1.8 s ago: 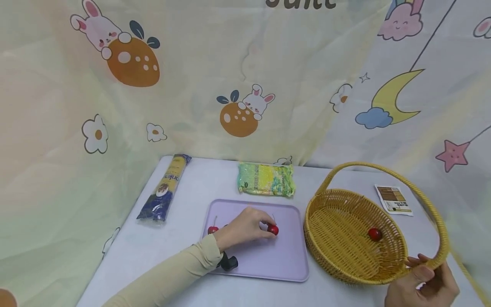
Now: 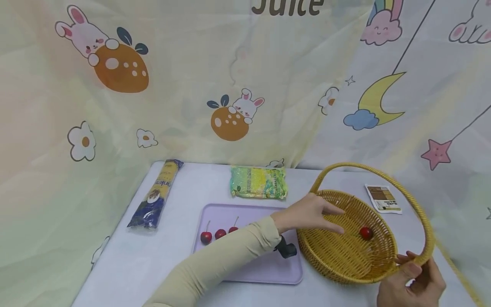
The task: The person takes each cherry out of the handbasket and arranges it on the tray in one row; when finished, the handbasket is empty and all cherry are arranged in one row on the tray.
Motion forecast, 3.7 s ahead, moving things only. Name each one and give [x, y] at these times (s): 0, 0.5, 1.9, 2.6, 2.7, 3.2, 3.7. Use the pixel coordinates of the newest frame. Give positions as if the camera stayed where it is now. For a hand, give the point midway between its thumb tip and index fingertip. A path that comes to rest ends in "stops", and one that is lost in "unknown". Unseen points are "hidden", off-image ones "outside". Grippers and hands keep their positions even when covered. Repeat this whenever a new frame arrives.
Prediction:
red cherry: [366, 233] [366, 233] [367, 233] [367, 236] [369, 234] [363, 220] [328, 216]
left hand: [348, 225] [377, 223] [375, 235] [376, 240] [376, 239] [369, 223] [335, 218]

